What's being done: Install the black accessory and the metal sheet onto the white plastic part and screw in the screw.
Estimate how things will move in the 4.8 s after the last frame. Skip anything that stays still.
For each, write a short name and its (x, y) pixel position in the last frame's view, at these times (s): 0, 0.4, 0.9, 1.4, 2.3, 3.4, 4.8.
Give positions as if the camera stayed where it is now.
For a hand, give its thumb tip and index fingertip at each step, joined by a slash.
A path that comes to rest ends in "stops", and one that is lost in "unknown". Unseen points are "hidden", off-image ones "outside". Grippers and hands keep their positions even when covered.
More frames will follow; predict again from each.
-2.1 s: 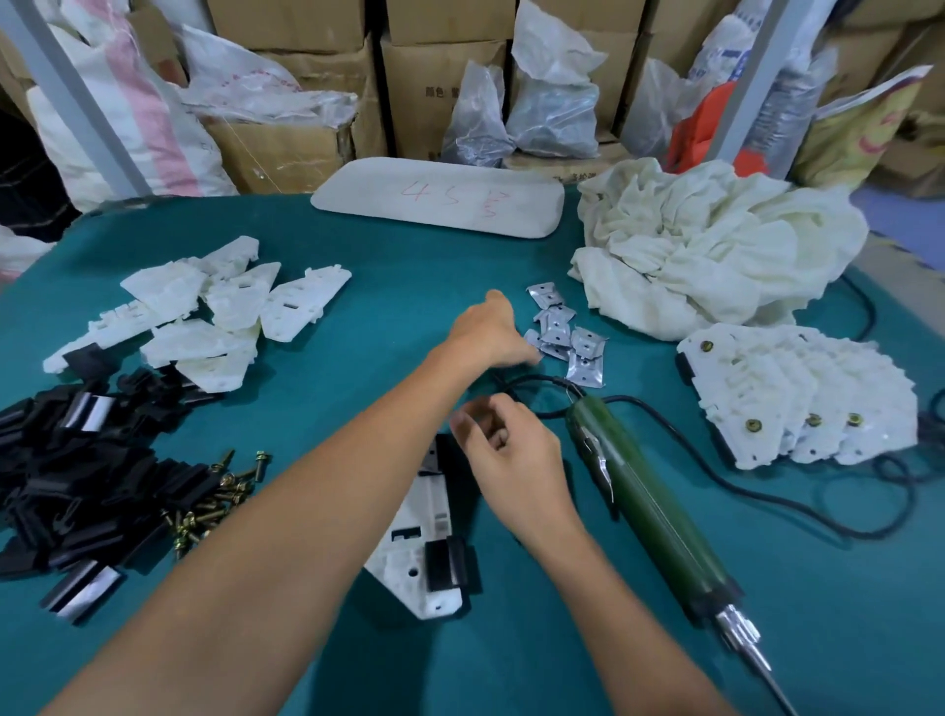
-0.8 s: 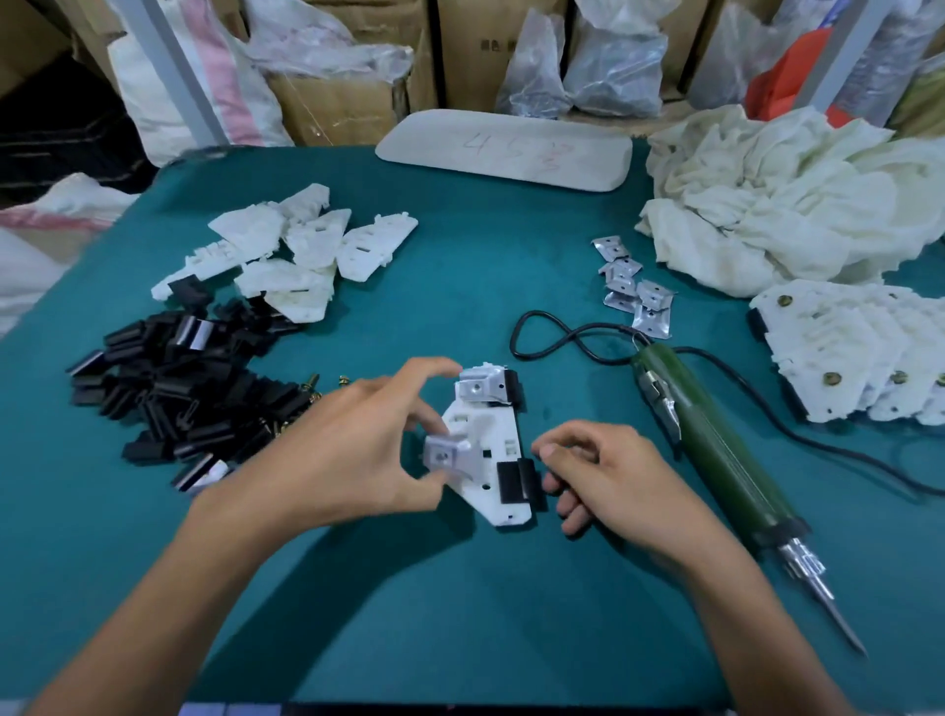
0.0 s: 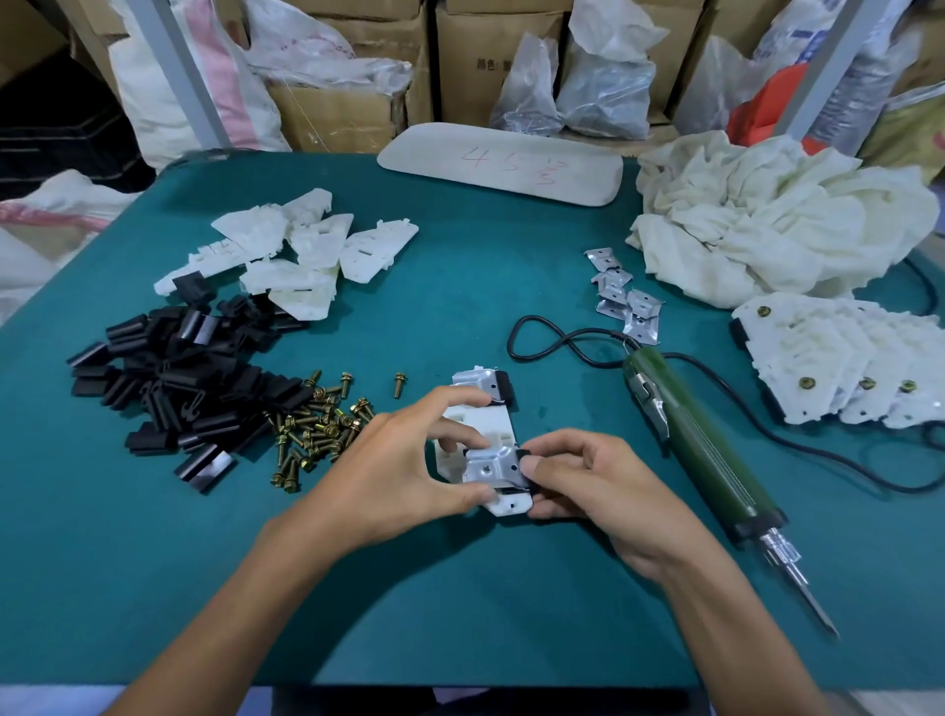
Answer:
white plastic plate with black clips: (486, 437) (484, 320) (485, 316) (484, 323) (481, 328) (476, 395) (508, 374)
silver metal sheet: (495, 466) (499, 366) (499, 370) (499, 376) (495, 372) (489, 425) hidden
left hand: (502, 501)/(493, 400) (482, 378)/(473, 328) (489, 393)/(471, 331) (489, 383)/(473, 336) (475, 372)/(468, 331) (374, 366)/(377, 360) (406, 374)/(407, 372)
right hand: (522, 463)/(519, 460) (518, 374)/(525, 347) (519, 375)/(523, 349) (519, 379)/(521, 355) (516, 371)/(514, 350) (528, 457)/(517, 419) (525, 370)/(524, 354)

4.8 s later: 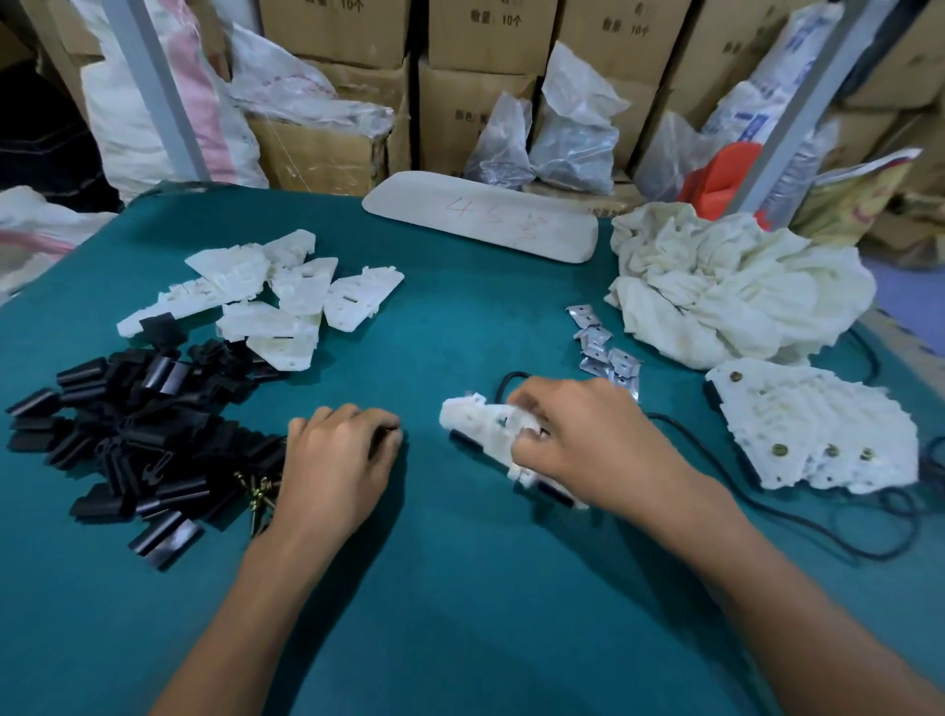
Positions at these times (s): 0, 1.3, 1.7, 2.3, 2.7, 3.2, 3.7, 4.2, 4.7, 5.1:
white plastic plate with black clips: (506, 441) (494, 479) (497, 493) (495, 491) (501, 494) (514, 498) stops
green electric screwdriver: (693, 505) (693, 505) (693, 505) (693, 505) (693, 505) (725, 473) (739, 343) (674, 332) (637, 332) (620, 337)
brass screw: hidden (441, 450) (441, 457) (440, 468) (440, 476) hidden hidden hidden hidden hidden
left hand: (394, 431)/(395, 428) (437, 438)/(453, 429) (448, 483)/(457, 470) (441, 482)/(457, 469) (456, 484)/(467, 432) (526, 544)/(505, 440) (525, 546)/(504, 441) (525, 546)/(504, 443) (528, 544)/(504, 442) (528, 538)/(501, 441)
right hand: (522, 435)/(519, 417) (561, 479)/(552, 472) (551, 489)/(543, 488) (544, 490)/(552, 494) (556, 480)/(576, 457) (685, 477)/(671, 456) (662, 308)/(667, 337) (586, 325)/(596, 322) (561, 339)/(579, 346) (538, 345)/(548, 345)

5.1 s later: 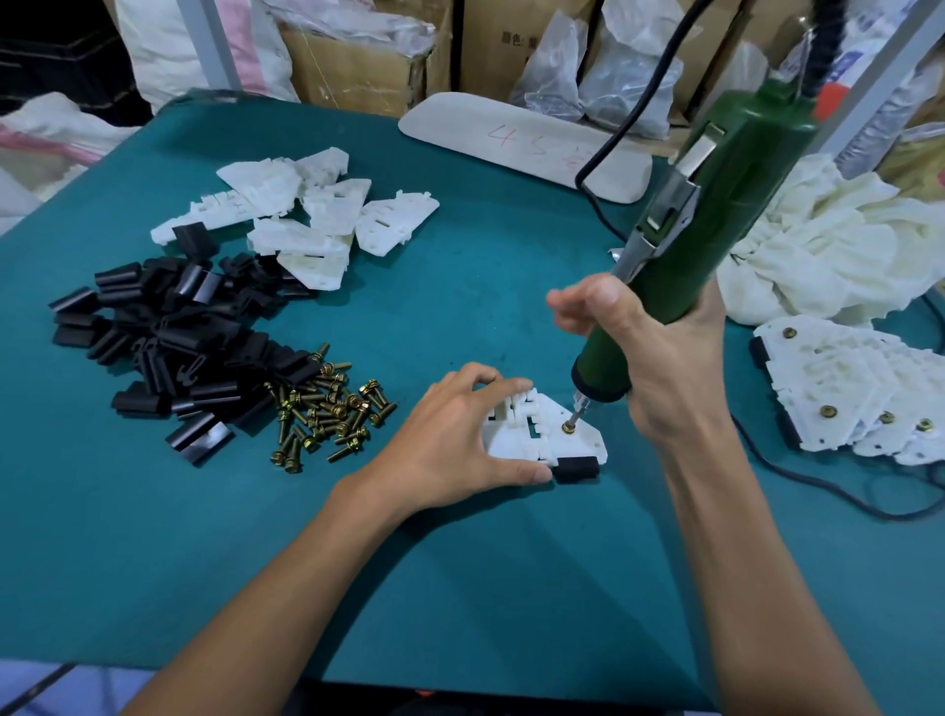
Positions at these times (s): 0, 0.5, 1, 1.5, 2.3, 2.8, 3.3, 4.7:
white plastic plate with black clips: (534, 431) (485, 437) (538, 441) (538, 433) (533, 431) (569, 485) (585, 501) (725, 382)
green electric screwdriver: (694, 248) (858, 228) (863, 264) (787, 267) (722, 260) (704, 258) (686, 257) (680, 462)
brass screw: (569, 427) (481, 374) hidden hidden hidden hidden hidden (742, 437)
brass screw: hidden (464, 473) (568, 453) (588, 436) (572, 432) (593, 465) (617, 503) (728, 305)
left hand: (550, 472)/(530, 378) (527, 409)/(447, 357) (553, 485)/(541, 387) (570, 470)/(526, 398) (567, 456)/(531, 395) (583, 525)/(585, 447) (595, 531)/(610, 454) (649, 392)/(645, 364)
right hand: (591, 262)/(595, 273) (820, 168)/(766, 196) (779, 241)/(738, 270) (682, 246)/(677, 286) (612, 276)/(633, 288) unknown

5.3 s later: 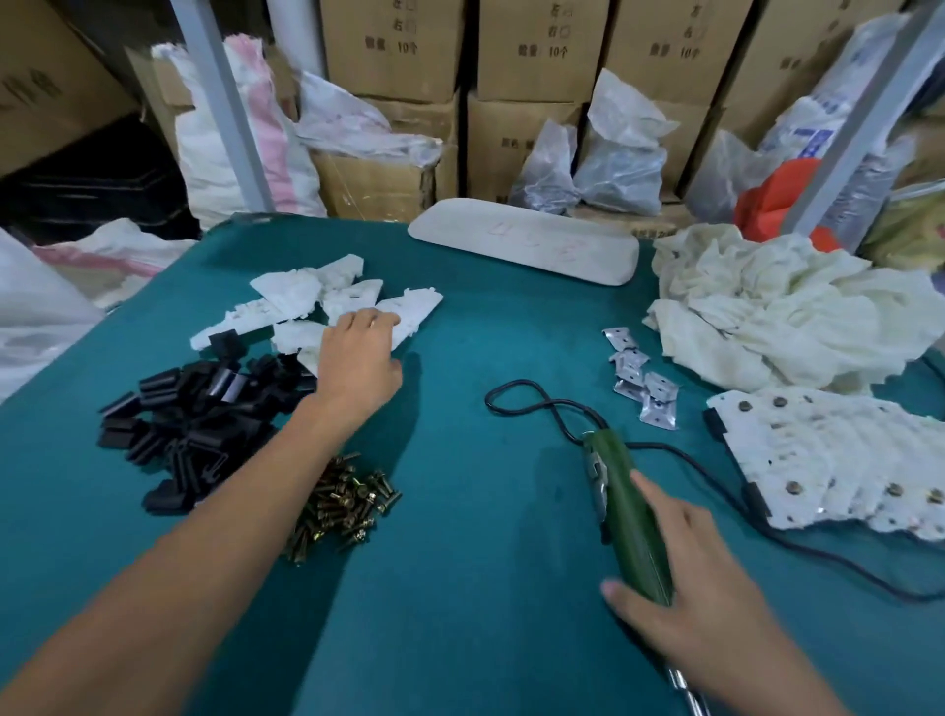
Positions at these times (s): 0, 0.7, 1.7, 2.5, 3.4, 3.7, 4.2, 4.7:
green electric screwdriver: (635, 527) (713, 517) stops
white plastic plate: (405, 313) (509, 447) (531, 532) (531, 532) (524, 517) (523, 513) (512, 516) (507, 505)
black plastic clip: hidden hidden hidden (567, 417) (539, 459) (539, 456) (535, 454) (521, 439)
black plastic clip: hidden hidden hidden (473, 430) (432, 440) (432, 440) (438, 404) (562, 540)
left hand: (385, 359)/(392, 320) (486, 456)/(486, 445) (275, 414)/(286, 385) (497, 439)/(492, 399) (529, 478)/(504, 453) (527, 474)/(501, 451) (521, 472)/(501, 430) (504, 461)/(487, 419)
right hand: (600, 583)/(625, 469) (593, 474)/(583, 444) (543, 436)/(537, 421) (560, 425)/(562, 412) (548, 450)/(549, 436) (531, 436)/(539, 427) (439, 397)/(436, 389) (562, 533)/(549, 526)

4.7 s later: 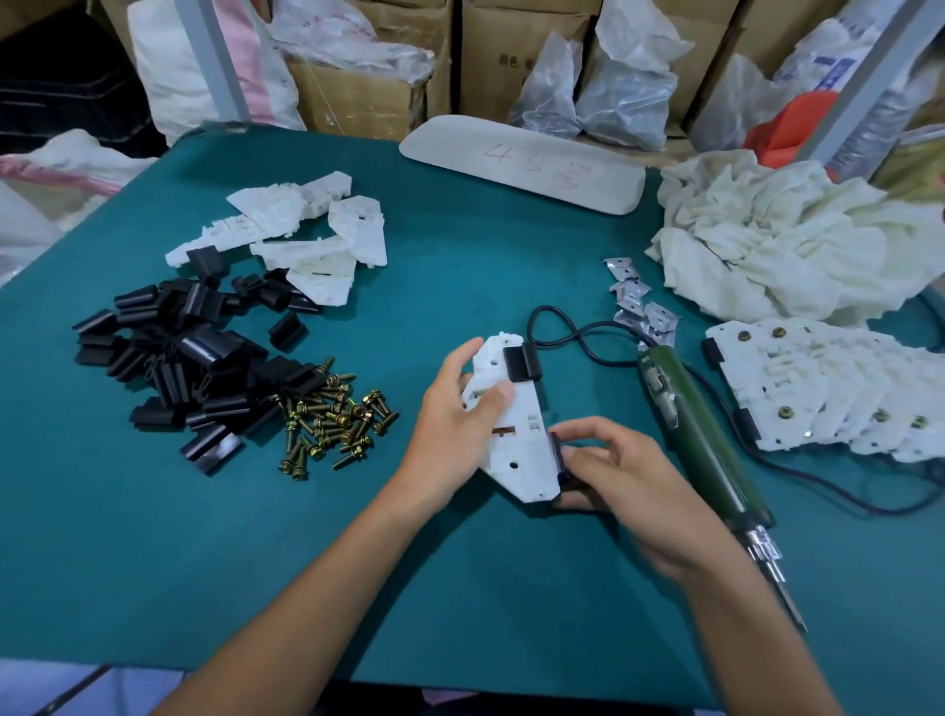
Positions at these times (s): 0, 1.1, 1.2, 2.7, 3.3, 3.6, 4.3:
white plastic plate: (509, 421) (558, 439) (558, 439) (558, 439) (558, 439) (539, 430) (540, 425)
black plastic clip: (521, 363) hidden hidden (530, 387) (529, 390) (538, 382) hidden
black plastic clip: (560, 459) (544, 475) (544, 475) (544, 475) (544, 475) (549, 474) (553, 475)
silver metal sheet: hidden hidden (662, 310) (482, 337) (501, 367) (511, 376) (517, 375)
left hand: (504, 384)/(486, 343) (686, 327)/(625, 270) (665, 317)/(631, 272) (472, 328)/(463, 329) (493, 385)/(503, 315) (502, 399)/(517, 330) (511, 399)/(510, 344)
right hand: (559, 453)/(547, 447) (567, 394)/(566, 408) (569, 394)/(567, 406) (573, 388)/(571, 396) (551, 369)/(529, 372) (546, 374)/(533, 364) (533, 376)/(538, 364)

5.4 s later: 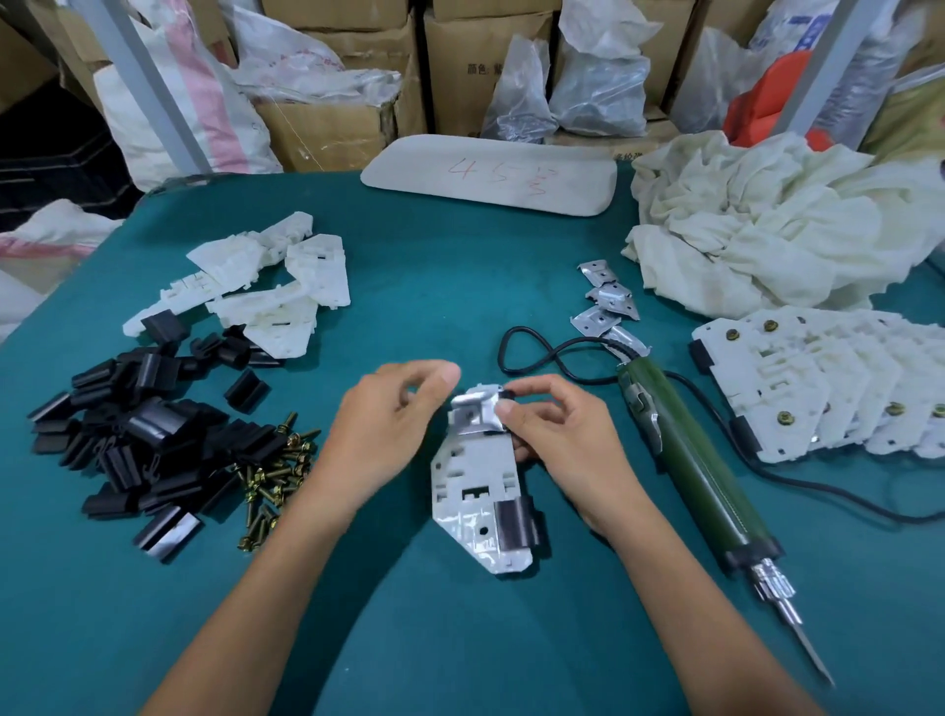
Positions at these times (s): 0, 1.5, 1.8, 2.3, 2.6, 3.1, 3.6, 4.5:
white plastic plate: (480, 484) (491, 492) (491, 492) (485, 498) (479, 482) (464, 430) (460, 432) (452, 473)
black plastic clip: (506, 400) (499, 422) (499, 422) (496, 431) (491, 408) (518, 346) (519, 347) (490, 402)
black plastic clip: (515, 523) (528, 519) (528, 519) (535, 520) (538, 508) (527, 485) (526, 483) (512, 507)
silver metal sheet: (475, 412) (466, 425) (466, 425) (466, 435) (460, 417) (478, 341) (479, 342) (458, 403)
silver metal sheet: (594, 320) (418, 389) (468, 522) (501, 537) (501, 528) (490, 494) (483, 493) (471, 512)
left hand: (457, 367)/(454, 404) (417, 411)/(421, 387) (468, 554)/(465, 473) (515, 569)/(510, 477) (525, 567)/(496, 490) (492, 520)/(456, 433) (473, 513)/(454, 456) (459, 528)/(456, 487)
right hand: (500, 402)/(504, 393) (540, 428)/(530, 423) (574, 502)/(547, 504) (539, 515)/(528, 506) (530, 514)/(536, 488) (514, 485)/(519, 458) (523, 496)/(517, 463) (494, 557)/(501, 477)

